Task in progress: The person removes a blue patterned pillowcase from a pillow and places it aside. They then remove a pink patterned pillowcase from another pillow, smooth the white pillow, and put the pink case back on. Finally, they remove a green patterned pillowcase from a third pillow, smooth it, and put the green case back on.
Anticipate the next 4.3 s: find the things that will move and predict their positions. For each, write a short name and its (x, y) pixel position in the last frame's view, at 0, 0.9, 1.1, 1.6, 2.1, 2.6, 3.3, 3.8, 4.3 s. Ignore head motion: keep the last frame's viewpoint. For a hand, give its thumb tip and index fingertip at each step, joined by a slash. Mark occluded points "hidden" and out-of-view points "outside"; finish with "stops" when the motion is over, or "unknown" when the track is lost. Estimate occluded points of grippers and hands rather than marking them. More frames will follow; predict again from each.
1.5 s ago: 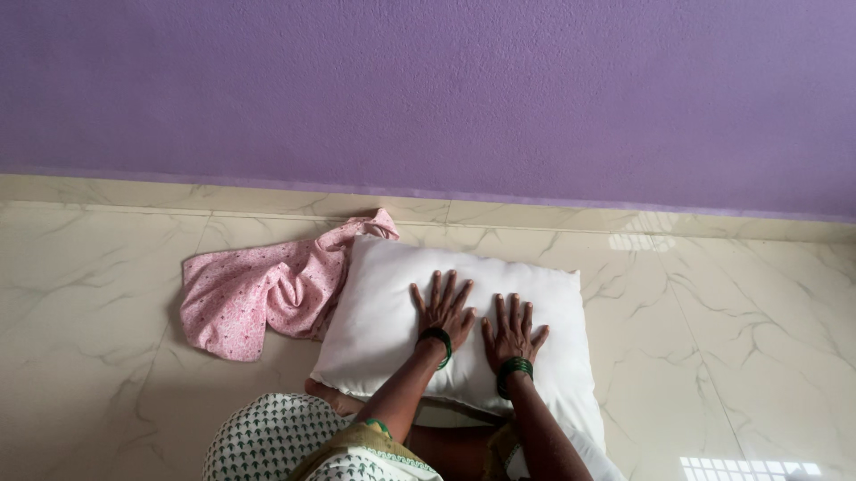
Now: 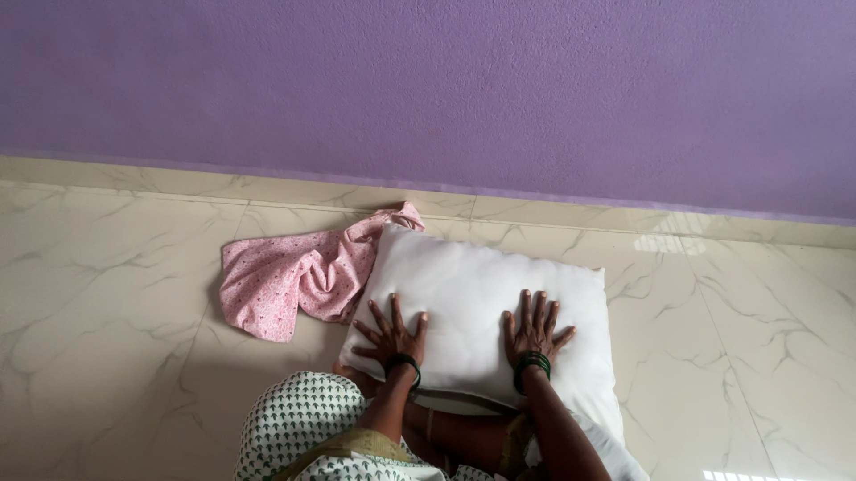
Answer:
white pillow: (481, 323) (481, 290) (482, 294) (478, 308) (494, 272) (495, 267) (484, 278) (478, 280) (470, 318)
left hand: (427, 316)/(391, 295) (357, 301)/(359, 317) (361, 308)/(363, 335) (334, 282)/(323, 281) (399, 305)/(372, 276) (383, 283)/(372, 292) (357, 287)/(355, 296) (344, 264)/(350, 280) (357, 280)/(348, 282)
right hand: (507, 314)/(528, 291) (618, 343)/(599, 356) (606, 348)/(591, 363) (658, 353)/(672, 353) (570, 325)/(597, 311) (597, 329)/(610, 334) (597, 342)/(599, 347) (645, 343)/(644, 341) (651, 355)/(658, 356)

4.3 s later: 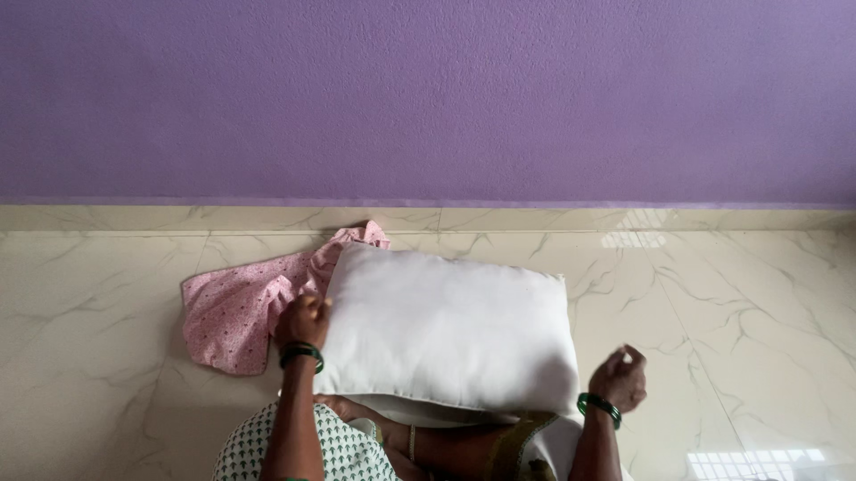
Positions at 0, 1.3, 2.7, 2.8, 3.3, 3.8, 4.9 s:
pink patterned pillowcase: (265, 303) (265, 303) (265, 303) (265, 303) (276, 298) (342, 239) (458, 314)
left hand: (330, 302)/(322, 305) (437, 335)/(432, 300) (306, 303)/(236, 317) (291, 315)/(225, 337) (295, 317)/(259, 327) (372, 283)/(372, 249) (452, 432)/(473, 381)
right hand: (619, 349)/(625, 349) (516, 309)/(546, 299) (466, 334)/(486, 307) (468, 335)/(486, 309) (470, 336)/(488, 311) (468, 333)/(486, 307) (560, 349)/(586, 346)

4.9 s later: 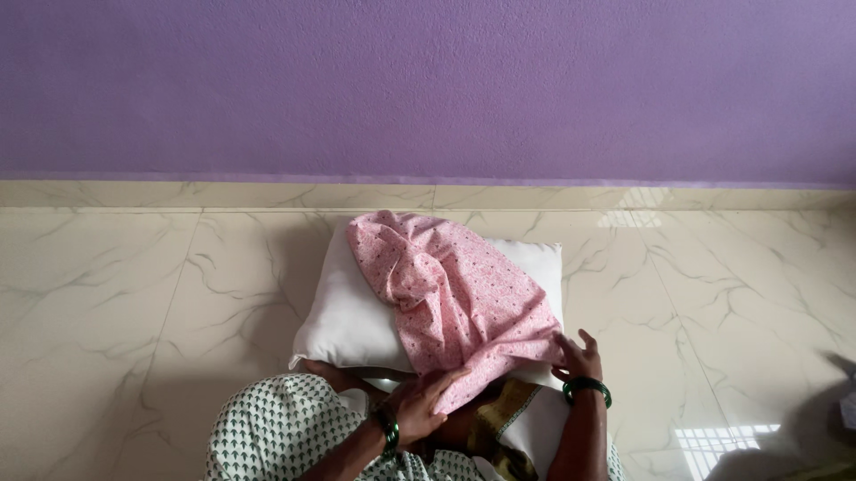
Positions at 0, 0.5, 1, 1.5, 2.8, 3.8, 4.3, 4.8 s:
pink patterned pillowcase: (452, 299) (469, 290) (515, 363) (527, 196) (396, 340) (423, 298) (424, 298) (431, 290)
left hand: (444, 416)/(466, 367) (355, 314)/(360, 297) (226, 312)/(214, 293) (254, 158)/(274, 144) outside/(320, 458) (299, 229)/(268, 206) (358, 367)/(309, 324) (294, 310)/(297, 311)
right hand: (555, 336)/(581, 333) (614, 345)/(626, 305) (726, 301)/(751, 286) (800, 229)/(792, 218) (479, 340)/(496, 296) (600, 245)/(619, 229) (545, 356)/(560, 348) (572, 343)/(569, 343)

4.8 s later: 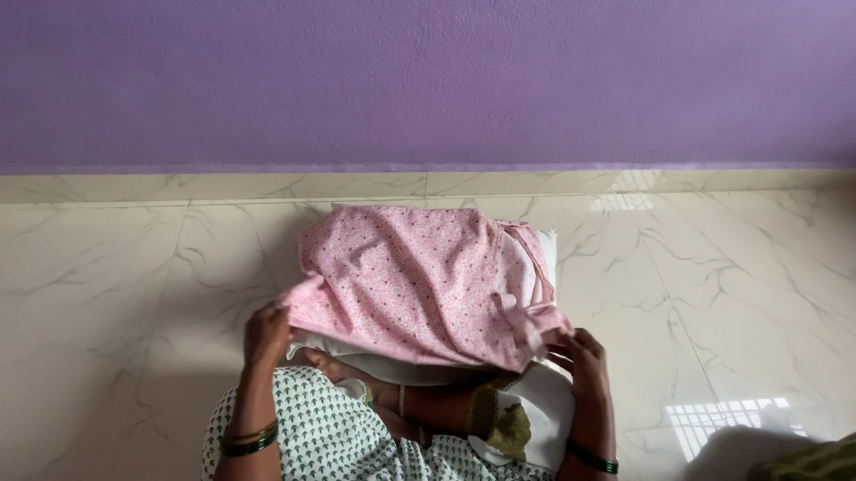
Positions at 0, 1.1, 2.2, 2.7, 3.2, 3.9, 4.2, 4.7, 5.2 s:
pink patterned pillowcase: (423, 286) (413, 289) (439, 280) (441, 282) (439, 278) (483, 277) (562, 301) (486, 256) (430, 293)
left hand: (286, 310)/(289, 312) (246, 304)/(240, 311) (440, 334)/(436, 306) (442, 336)/(416, 298) (436, 346)/(405, 302) (456, 363)/(442, 358) (448, 320)/(411, 314) (361, 267)/(350, 273) (322, 291)/(310, 304)
right hand: (565, 333)/(562, 333) (606, 373)/(600, 363) (458, 349)/(450, 327) (450, 344)/(447, 330) (450, 346)/(438, 323) (588, 277)/(587, 266) (755, 287)/(749, 280) (539, 129)/(547, 104) (508, 328)/(518, 327)

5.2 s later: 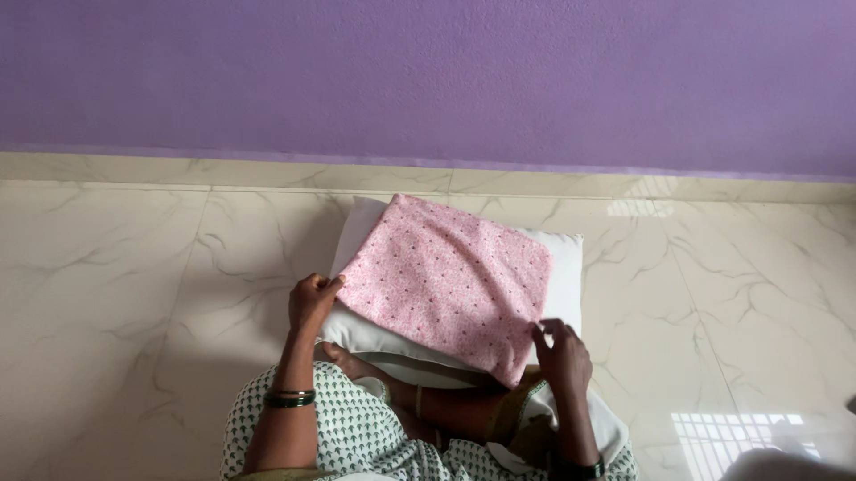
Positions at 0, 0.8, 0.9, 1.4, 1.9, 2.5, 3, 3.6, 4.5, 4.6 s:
white pillow: (452, 290) (452, 290) (452, 290) (452, 290) (452, 290) (452, 290) (447, 287) (441, 287) (436, 297) (436, 297)
pink patterned pillowcase: (449, 286) (452, 276) (458, 283) (482, 334) (507, 242) (462, 288) (453, 282) (447, 281) (443, 291) (443, 292)
left hand: (343, 278)/(329, 290) (328, 270)/(323, 281) (325, 280)/(320, 288) (315, 288)/(306, 277) (359, 174)/(355, 169) (342, 278)/(330, 268) (341, 291)/(318, 274) (325, 276)/(314, 261) (421, 252)/(408, 226) (381, 253)/(367, 229)
right hand: (530, 327)/(540, 326) (570, 347)/(575, 339) (591, 350)/(597, 338) (650, 363)/(674, 339) (692, 244)/(708, 240) (564, 346)/(580, 335) (535, 316)/(552, 304) (552, 322)/(579, 312) (469, 337)/(487, 302) (470, 336)/(488, 301)

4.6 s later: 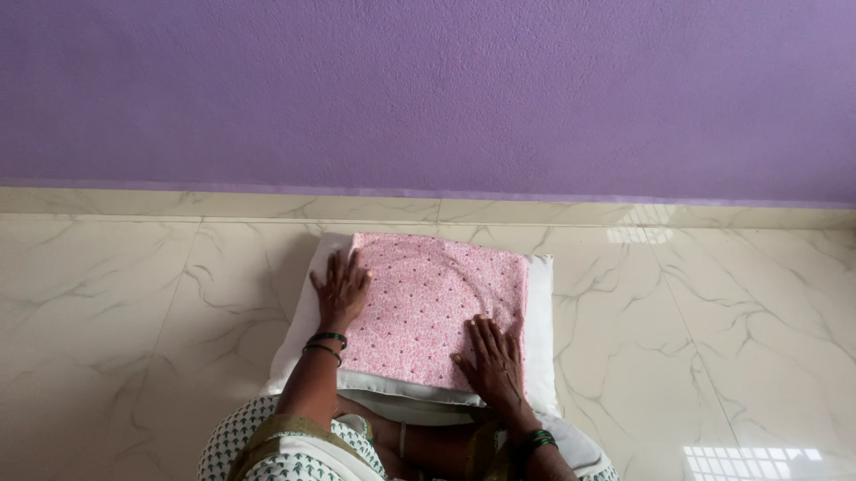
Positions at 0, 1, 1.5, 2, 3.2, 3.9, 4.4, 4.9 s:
left hand: (369, 274)/(355, 251) (377, 302)/(361, 274) (386, 303)/(373, 277) (387, 302)/(374, 276) (423, 301)/(417, 275) (469, 351)/(466, 319) (426, 287)/(414, 261) (369, 287)/(361, 256)
right hand: (456, 355)/(473, 320) (508, 318)/(532, 301) (403, 291)/(416, 260) (508, 270)/(543, 263) (506, 312)/(518, 283) (529, 297)/(531, 295) (545, 299)/(547, 296) (504, 362)/(501, 340)

